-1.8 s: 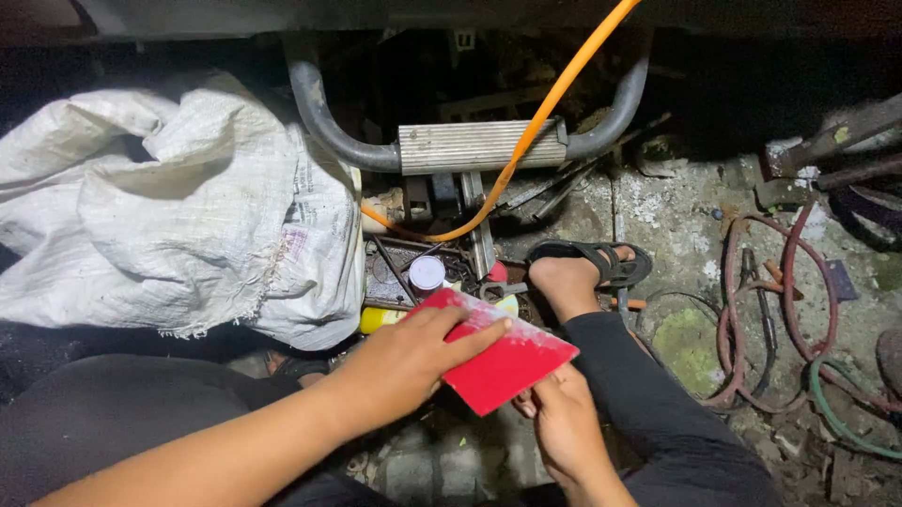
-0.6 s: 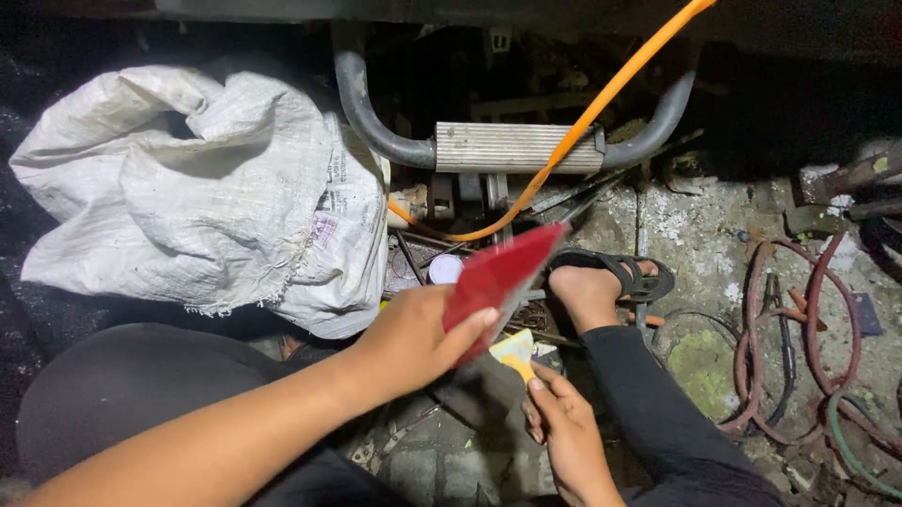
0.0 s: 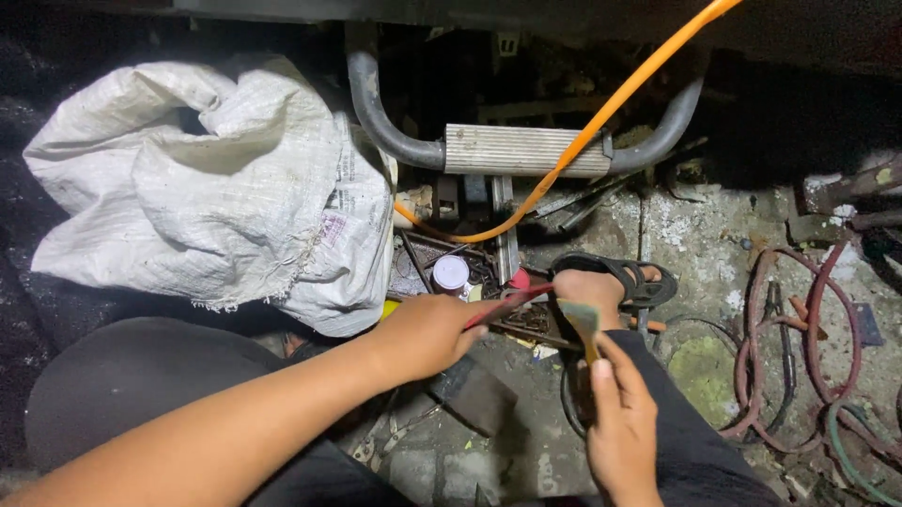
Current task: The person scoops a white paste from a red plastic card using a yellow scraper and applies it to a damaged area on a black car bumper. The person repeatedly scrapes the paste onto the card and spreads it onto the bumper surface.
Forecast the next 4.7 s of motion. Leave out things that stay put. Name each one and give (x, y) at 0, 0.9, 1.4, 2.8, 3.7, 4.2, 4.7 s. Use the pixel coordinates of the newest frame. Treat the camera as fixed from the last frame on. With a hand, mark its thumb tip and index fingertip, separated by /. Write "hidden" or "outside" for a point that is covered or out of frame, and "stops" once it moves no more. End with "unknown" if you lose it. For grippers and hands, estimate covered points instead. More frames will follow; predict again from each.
red plastic card: (503, 306) (524, 324) (493, 330) (496, 299) (489, 295) (444, 143) outside
yellow scraper: (588, 337) (531, 355) (561, 320) (519, 358) (699, 294) (556, 343) (653, 24)
left hand: (484, 333)/(512, 304) (476, 357)/(538, 305) (504, 318)/(500, 327) (499, 305)/(481, 324) (492, 298)/(475, 311) (440, 150)/(446, 139) outside
right hand: (602, 364)/(595, 338) (540, 356)/(526, 345) (572, 358)/(570, 326) (536, 391)/(522, 355) (716, 330)/(701, 304) (566, 299)/(575, 310) (644, 81)/(659, 23)

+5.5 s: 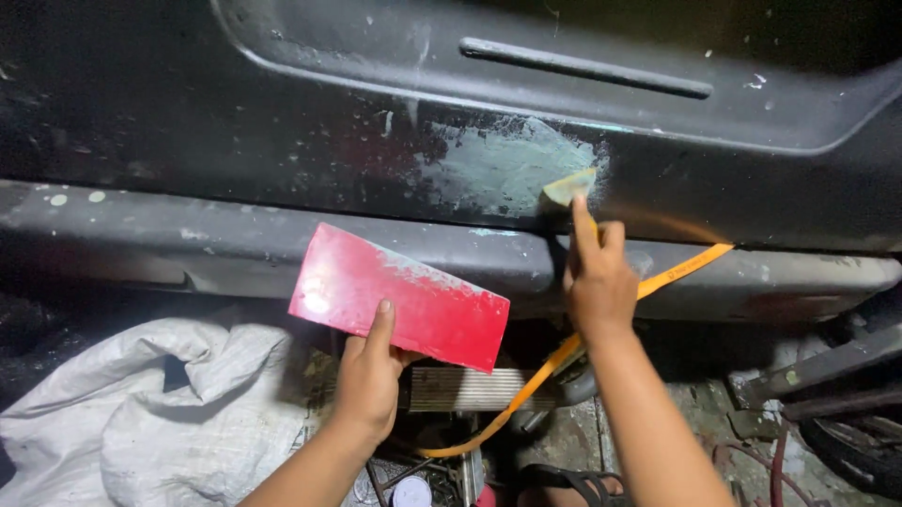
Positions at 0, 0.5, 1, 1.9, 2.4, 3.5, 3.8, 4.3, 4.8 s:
red plastic card: (400, 297) (407, 305) (390, 311) (509, 182) (403, 252) (501, 175) (435, 202) (355, 262) (547, 158)
yellow scraper: (579, 201) (521, 189) (591, 220) (604, 480) (564, 284) (641, 363) (606, 287) (594, 211) (676, 374)
left hand: (385, 304)/(422, 306) (404, 316)/(434, 312) (410, 342)/(416, 317) (528, 226)/(565, 197) (430, 282)/(464, 254) (525, 230)/(558, 208) (464, 247)/(491, 225) (380, 287)/(419, 256) (581, 209)/(615, 174)
right hand: (572, 247)/(580, 198) (543, 231)/(522, 187) (592, 269)/(589, 218) (603, 504)/(609, 477) (577, 337)/(570, 284) (634, 411)/(646, 366) (609, 332)/(611, 287) (621, 249)/(597, 214) (674, 421)/(681, 371)

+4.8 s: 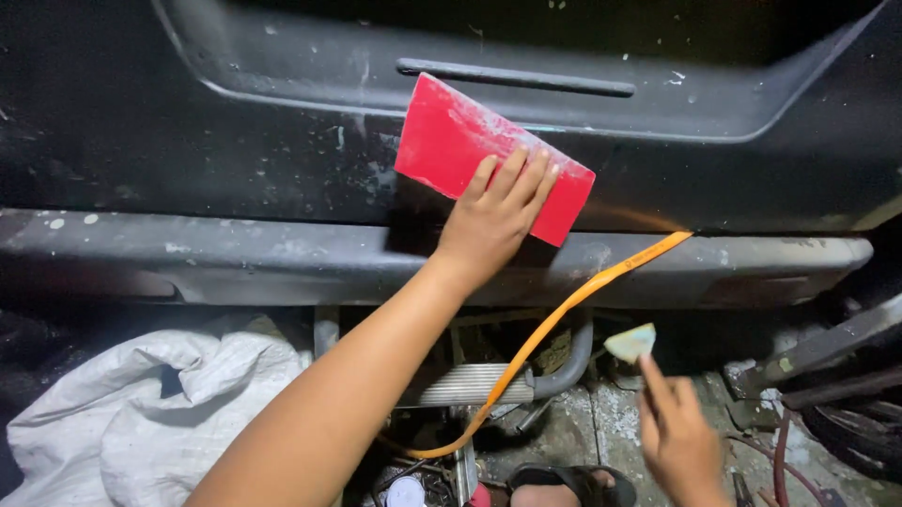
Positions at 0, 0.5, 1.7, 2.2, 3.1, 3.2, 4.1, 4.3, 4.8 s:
red plastic card: (492, 159) (372, 230) (477, 167) (320, 246) (483, 205) (468, 188) (320, 303) (361, 263) (444, 175)
yellow scraper: (641, 358) (558, 274) (645, 430) (497, 262) (642, 358) (630, 378) (512, 189) (610, 225) (651, 423)
left hand: (528, 204)/(554, 169) (404, 276)/(431, 248) (504, 224)/(532, 198) (356, 285)/(381, 254) (515, 258)/(540, 228) (494, 248)/(515, 216) (351, 332)/(384, 302) (401, 296)/(426, 266) (472, 233)/(498, 203)
right hand: (641, 403)/(645, 355) (568, 324)/(560, 276) (640, 470)/(647, 431) (530, 297)/(498, 264) (649, 414)/(645, 362) (644, 435)/(633, 381) (555, 215)/(513, 187) (636, 267)/(609, 227) (641, 473)/(658, 422)

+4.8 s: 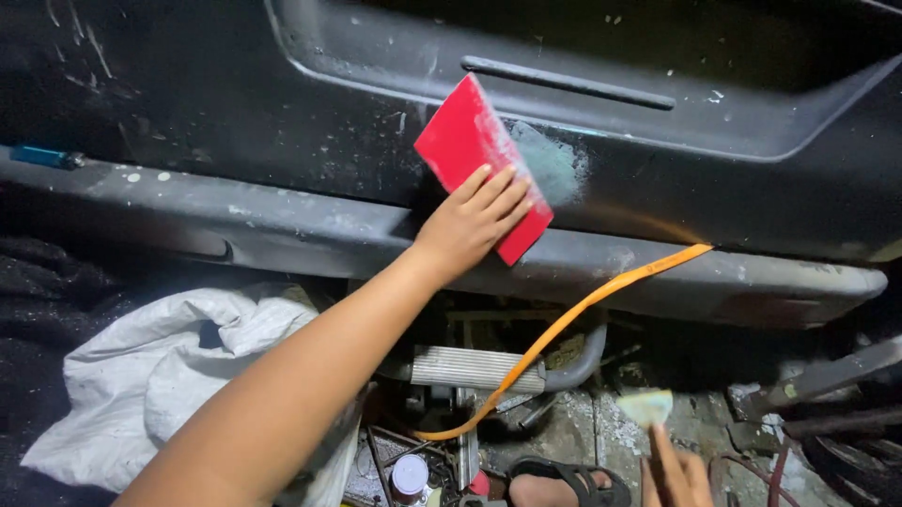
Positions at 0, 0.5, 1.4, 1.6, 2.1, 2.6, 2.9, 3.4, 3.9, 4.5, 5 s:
red plastic card: (483, 168) (347, 260) outside (398, 504) (428, 503) outside (423, 494) outside outside outside (425, 506)
yellow scraper: (654, 422) outside outside outside outside outside outside outside outside outside outside
left hand: (503, 225)/(531, 199) (320, 306)/(383, 249) (375, 489)/(386, 463) (389, 489)/(404, 472) (426, 493)/(435, 484) outside (431, 490)/(431, 494) (438, 501)/(436, 506) outside outside (429, 495)/outside
right hand: (640, 469)/(662, 422) outside outside outside outside outside outside outside outside outside outside

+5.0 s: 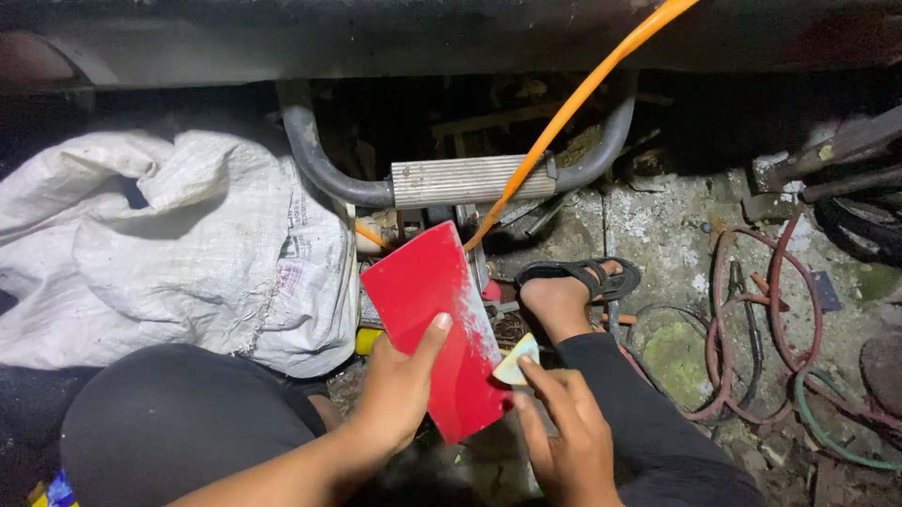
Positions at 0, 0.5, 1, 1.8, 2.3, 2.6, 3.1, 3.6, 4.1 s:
red plastic card: (438, 330) (441, 341) (451, 348) (448, 347) (448, 347) (449, 348) (449, 347) (462, 365) (436, 325)
yellow scraper: (526, 370) (518, 364) (510, 346) (504, 341) (504, 337) (505, 335) (505, 328) (514, 309) (525, 358)
left hand: (440, 319)/(447, 335) (444, 323)/(454, 328) (456, 337)/(463, 351) (455, 338)/(464, 350) (457, 338)/(462, 356) (456, 339)/(461, 359) (457, 339)/(463, 352) (468, 354)/(474, 359) (437, 308)/(449, 308)
right hand: (523, 398)/(523, 360) (515, 390)/(500, 355) (503, 372)/(490, 336) (499, 365)/(489, 326) (499, 362)/(489, 323) (499, 358)/(489, 321) (500, 351)/(491, 312) (511, 333)/(501, 295) (520, 385)/(507, 351)

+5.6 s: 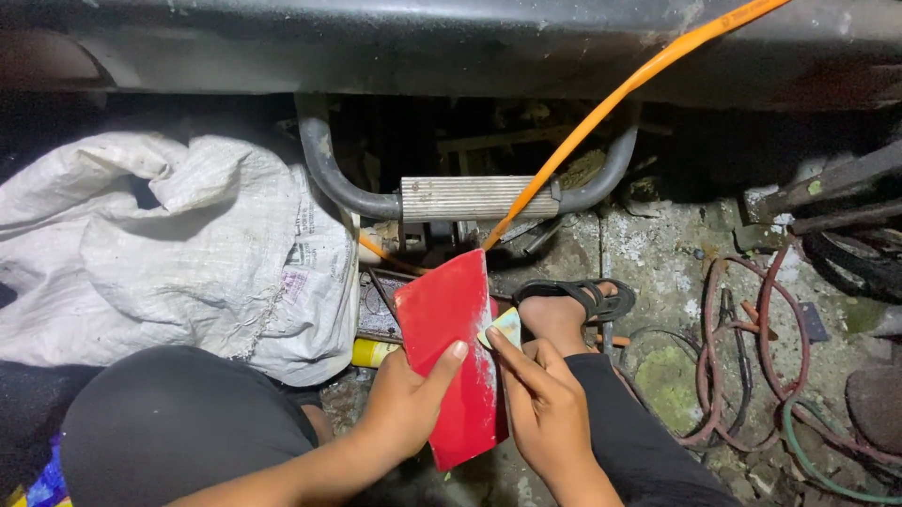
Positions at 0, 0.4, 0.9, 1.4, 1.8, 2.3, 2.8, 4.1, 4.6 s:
red plastic card: (451, 358) (449, 361) (451, 355) (447, 346) (453, 358) (459, 362) (461, 360) (462, 363) (461, 375)
yellow scraper: (510, 341) (508, 327) (535, 342) (523, 379) (515, 356) (517, 352) (544, 376) (528, 354) (524, 370)
left hand: (460, 349)/(460, 373) (459, 351)/(461, 372) (453, 329)/(463, 336) (451, 330)/(460, 331) (460, 346)/(465, 366) (465, 349)/(468, 366) (464, 336)/(474, 339) (465, 346)/(474, 355) (465, 355)/(474, 359)
right hand: (507, 366)/(494, 329) (505, 352)/(493, 314) (531, 371)/(520, 333) (519, 405)/(507, 366) (514, 383)/(495, 346) (513, 376)/(501, 338) (540, 405)/(534, 369) (523, 378)/(513, 340) (519, 397)/(509, 360)

